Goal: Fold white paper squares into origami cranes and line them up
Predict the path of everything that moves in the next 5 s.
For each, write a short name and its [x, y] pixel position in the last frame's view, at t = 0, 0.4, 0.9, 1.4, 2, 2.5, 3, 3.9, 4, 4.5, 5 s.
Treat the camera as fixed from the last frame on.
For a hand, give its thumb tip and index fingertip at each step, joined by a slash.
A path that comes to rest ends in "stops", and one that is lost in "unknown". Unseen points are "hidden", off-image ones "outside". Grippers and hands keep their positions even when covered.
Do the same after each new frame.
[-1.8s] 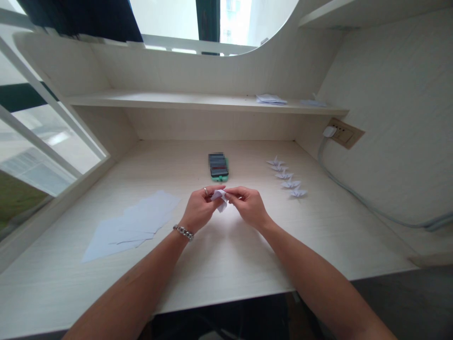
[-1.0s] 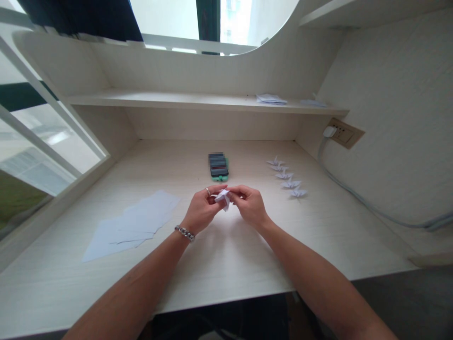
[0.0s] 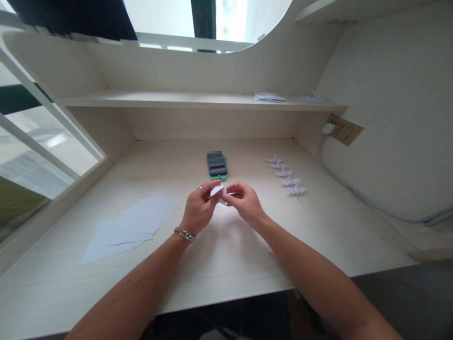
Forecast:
partly folded white paper crane: [219, 193] [219, 194] [217, 193] [220, 191] [222, 194] [219, 193] [217, 193] [214, 190] [214, 191] [212, 189] [209, 188]
left hand: [223, 190]/[221, 183] [223, 193]/[220, 185] [221, 188]/[217, 183] [222, 191]/[220, 180] [220, 195]/[222, 183] [221, 193]/[219, 182] [220, 194]/[217, 180] [219, 191]/[210, 178] [219, 193]/[212, 179] [218, 188]/[209, 178] [215, 187]/[206, 177]
right hand: [221, 195]/[227, 191] [221, 197]/[226, 192] [219, 200]/[225, 192] [222, 192]/[224, 191] [225, 192]/[224, 196] [222, 193]/[227, 190] [219, 197]/[225, 194] [218, 195]/[219, 203] [217, 196]/[219, 205] [217, 198]/[217, 205] [215, 206]/[216, 208]

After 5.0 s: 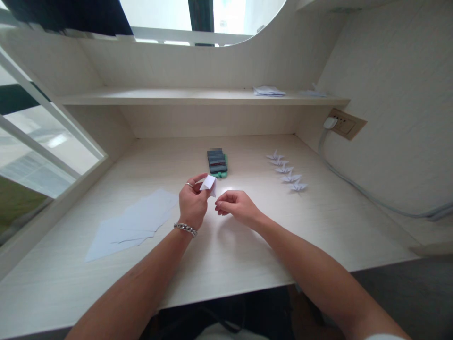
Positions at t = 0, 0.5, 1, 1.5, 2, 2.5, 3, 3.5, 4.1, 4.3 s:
partly folded white paper crane: [209, 185] [211, 187] [222, 193] [224, 194] [222, 195] [223, 192] [222, 199] [220, 199] [222, 193] [224, 192]
left hand: [214, 185]/[206, 175] [217, 187]/[212, 175] [225, 193]/[225, 183] [228, 195]/[227, 188] [227, 193]/[226, 189] [224, 189]/[223, 190] [226, 192]/[221, 194] [220, 185]/[220, 188] [223, 190]/[221, 185] [225, 193]/[224, 186]
right hand: [215, 203]/[216, 205] [217, 205]/[218, 206] [228, 191]/[225, 186] [227, 191]/[225, 185] [224, 192]/[223, 187] [225, 187]/[226, 189] [221, 195]/[223, 199] [221, 196]/[222, 198] [224, 191]/[223, 192] [225, 186]/[224, 188]

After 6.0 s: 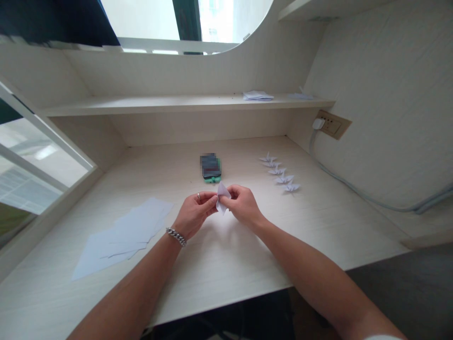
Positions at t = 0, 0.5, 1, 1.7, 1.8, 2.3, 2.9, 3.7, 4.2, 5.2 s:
partly folded white paper crane: [222, 197] [218, 197] [218, 199] [218, 200] [218, 200] [216, 199] [219, 206] [220, 213] [221, 213] [221, 218]
left hand: [219, 198]/[220, 197] [218, 196]/[214, 198] [220, 197]/[213, 199] [218, 199]/[215, 199] [219, 199]/[215, 200] [217, 199]/[214, 200] [223, 204]/[219, 206] [225, 211]/[219, 213] [225, 214]/[218, 216] [225, 214]/[221, 217]
right hand: [219, 197]/[221, 199] [219, 193]/[215, 200] [217, 193]/[214, 201] [217, 193]/[213, 202] [217, 193]/[213, 202] [217, 194]/[216, 200] [218, 196]/[217, 197] [216, 200]/[217, 203] [220, 193]/[221, 203] [217, 206]/[219, 211]

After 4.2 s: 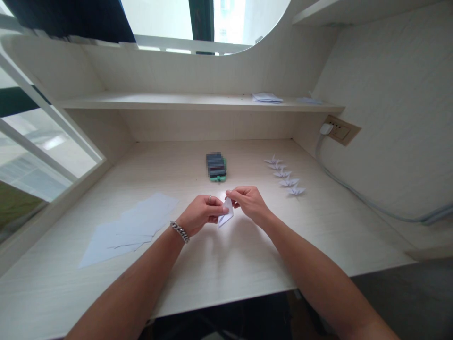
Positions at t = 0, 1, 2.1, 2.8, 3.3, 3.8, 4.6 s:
partly folded white paper crane: [226, 211] [226, 216] [223, 197] [225, 196] [226, 193] [228, 192] [230, 191]
left hand: [231, 212]/[224, 213] [231, 213]/[226, 215] [227, 196]/[224, 197] [227, 196]/[223, 191] [229, 197]/[222, 189] stops
right hand: [226, 191]/[227, 202] [223, 204]/[225, 209] [224, 193]/[226, 196] [224, 192]/[224, 194] [225, 191]/[226, 192] [226, 188]/[229, 189] [230, 185]/[232, 187]

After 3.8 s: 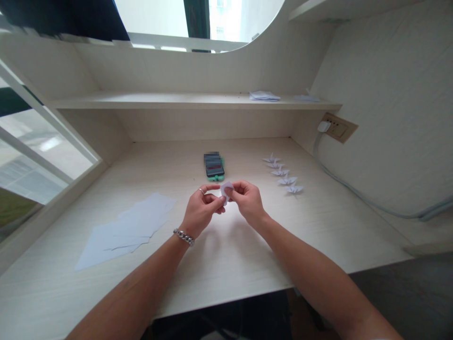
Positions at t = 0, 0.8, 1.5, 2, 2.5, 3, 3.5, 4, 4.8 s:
left hand: [228, 197]/[221, 188] [229, 199]/[223, 189] [231, 202]/[225, 191] [231, 204]/[224, 194] [230, 200]/[227, 205] [222, 193]/[219, 190] [220, 194]/[217, 192] [219, 195]/[216, 193] [221, 194]/[216, 188]
right hand: [224, 188]/[226, 189] [227, 185]/[229, 186] [228, 184]/[230, 186] [226, 185]/[229, 187] [227, 186]/[230, 187] [224, 190]/[227, 190] [225, 197]/[221, 192] [226, 197]/[222, 191] [223, 193]/[227, 189]

